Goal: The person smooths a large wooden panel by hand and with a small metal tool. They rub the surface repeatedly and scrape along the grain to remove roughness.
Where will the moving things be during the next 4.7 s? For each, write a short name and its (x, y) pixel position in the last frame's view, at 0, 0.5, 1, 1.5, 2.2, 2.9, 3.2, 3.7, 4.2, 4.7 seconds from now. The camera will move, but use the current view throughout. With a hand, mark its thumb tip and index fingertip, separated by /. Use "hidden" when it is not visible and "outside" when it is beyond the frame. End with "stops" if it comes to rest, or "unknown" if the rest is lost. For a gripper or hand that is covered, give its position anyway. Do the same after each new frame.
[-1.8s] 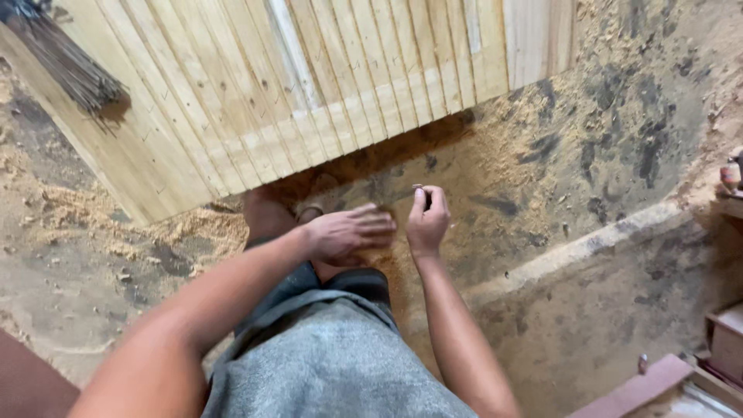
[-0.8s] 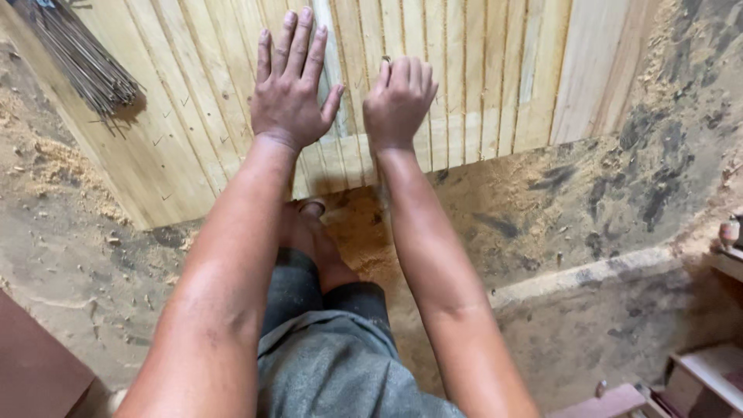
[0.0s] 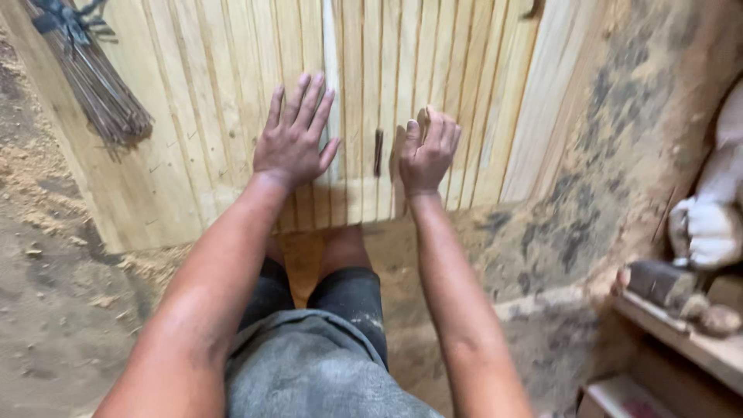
small dark reddish-brown scraping tool: (378, 152) (378, 152) (378, 152) (375, 157) (380, 180) (380, 175) (381, 173) hidden hidden hidden
left hand: (336, 141)/(328, 91) (337, 155)/(327, 110) (371, 149)/(349, 133) (382, 164)/(377, 155) (381, 177)/(379, 178) (381, 145)/(383, 145) (380, 168)/(378, 163) (378, 156)/(381, 158) (378, 147)/(380, 146) (375, 132)/(378, 127)
right hand: (413, 122)/(428, 108) (401, 97)/(427, 51) (398, 83)/(423, 39) (404, 88)/(427, 48) stops

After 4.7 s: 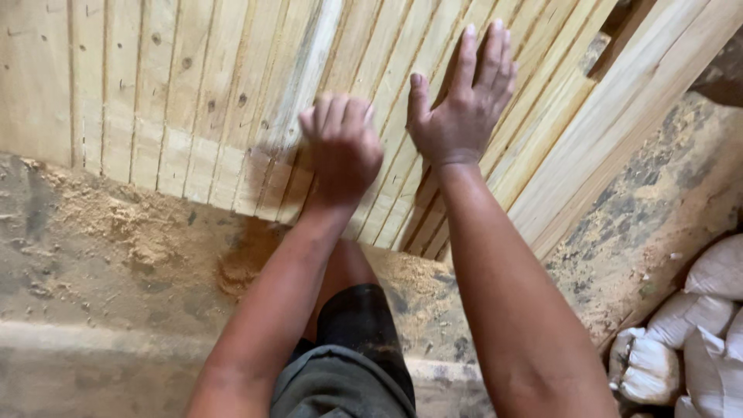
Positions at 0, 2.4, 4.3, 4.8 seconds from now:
left hand: (359, 110)/(366, 106) outside (425, 78)/(418, 68) unknown
right hand: (417, 76)/(471, 29) (415, 74)/(470, 25) (523, 67)/(592, 33) unknown

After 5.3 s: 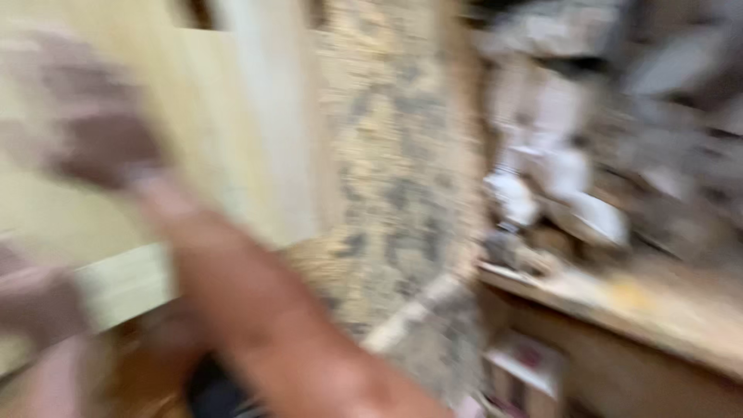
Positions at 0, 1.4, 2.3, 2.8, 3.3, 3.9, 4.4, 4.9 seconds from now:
left hand: (46, 122)/(45, 123) (51, 163)/(44, 165) (17, 242)/(14, 254) outside outside outside outside outside
right hand: (45, 120)/(66, 50) (80, 111)/(94, 43) (73, 109)/(77, 44) (76, 111)/(75, 44) stops

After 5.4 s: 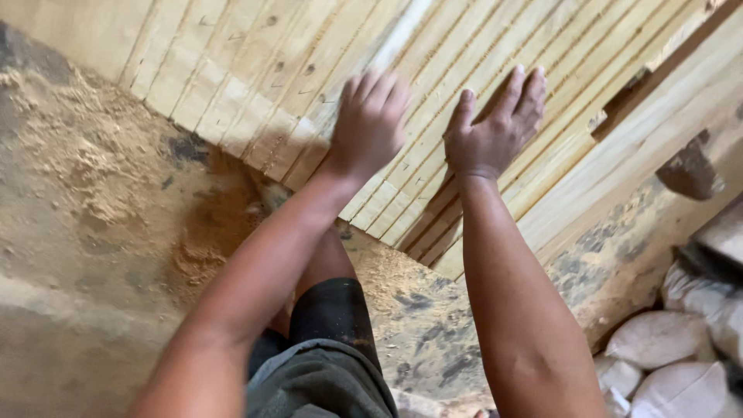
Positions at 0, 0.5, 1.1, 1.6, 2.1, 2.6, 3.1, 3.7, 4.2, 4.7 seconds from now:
left hand: (398, 100)/(402, 86) (321, 214)/(318, 216) (414, 115)/(416, 115) (422, 113)/(426, 105) (411, 118)/(410, 116) (379, 159)/(378, 155) (377, 154)/(377, 153) (382, 143)/(386, 146) (401, 120)/(400, 124) outside
right hand: (473, 87)/(526, 61) (471, 88)/(528, 60) (473, 92)/(528, 70) (471, 91)/(526, 71) (472, 92)/(528, 69) (471, 94)/(526, 72) (467, 93)/(523, 70) (466, 94)/(520, 72) (466, 96)/(520, 75) (463, 98)/(521, 78)

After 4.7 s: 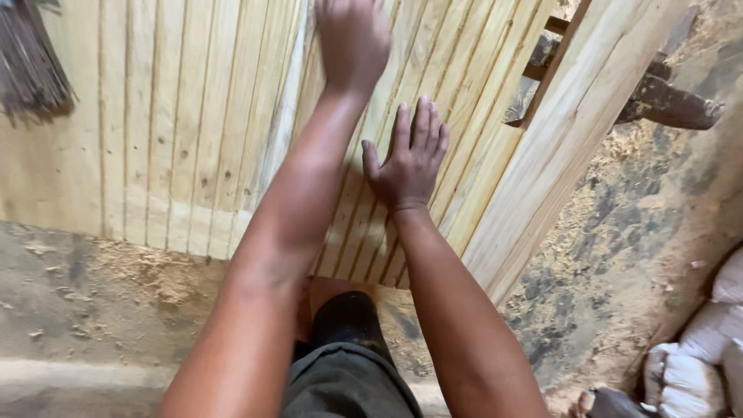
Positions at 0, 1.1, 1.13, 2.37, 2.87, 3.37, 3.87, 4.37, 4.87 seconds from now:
small dark reddish-brown scraping tool: hidden (316, 175) (316, 175) (342, 174) (344, 176) (343, 163) (337, 159) (344, 147) (352, 131)
left hand: (375, 13)/(373, 14) (242, 31)/outside (242, 29)/outside unknown
right hand: (368, 141)/(407, 104) (372, 140)/(413, 107) (373, 139)/(414, 107) (340, 181)/(347, 173) (349, 157)/(343, 169) (349, 143)/(344, 148) (333, 153)/(342, 154) (342, 144)/(344, 144) (353, 130)/(355, 129)

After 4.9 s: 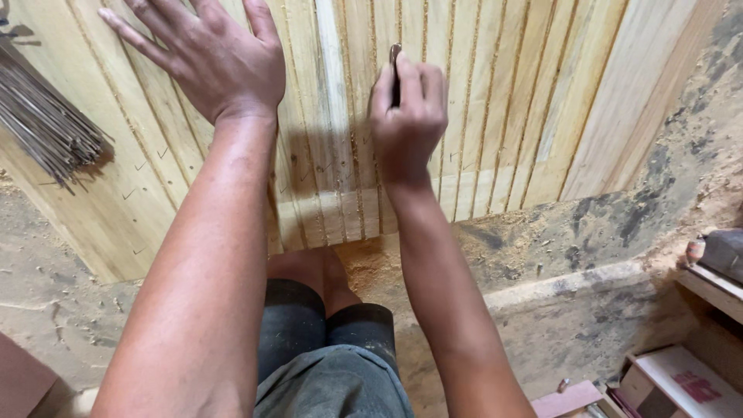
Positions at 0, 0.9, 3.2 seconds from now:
small dark reddish-brown scraping tool: (395, 74) (396, 69) (413, 175)
left hand: outside outside (286, 48)/(227, 17)
right hand: (397, 73)/(398, 71) (400, 66)/(392, 84) (414, 167)/(410, 178)

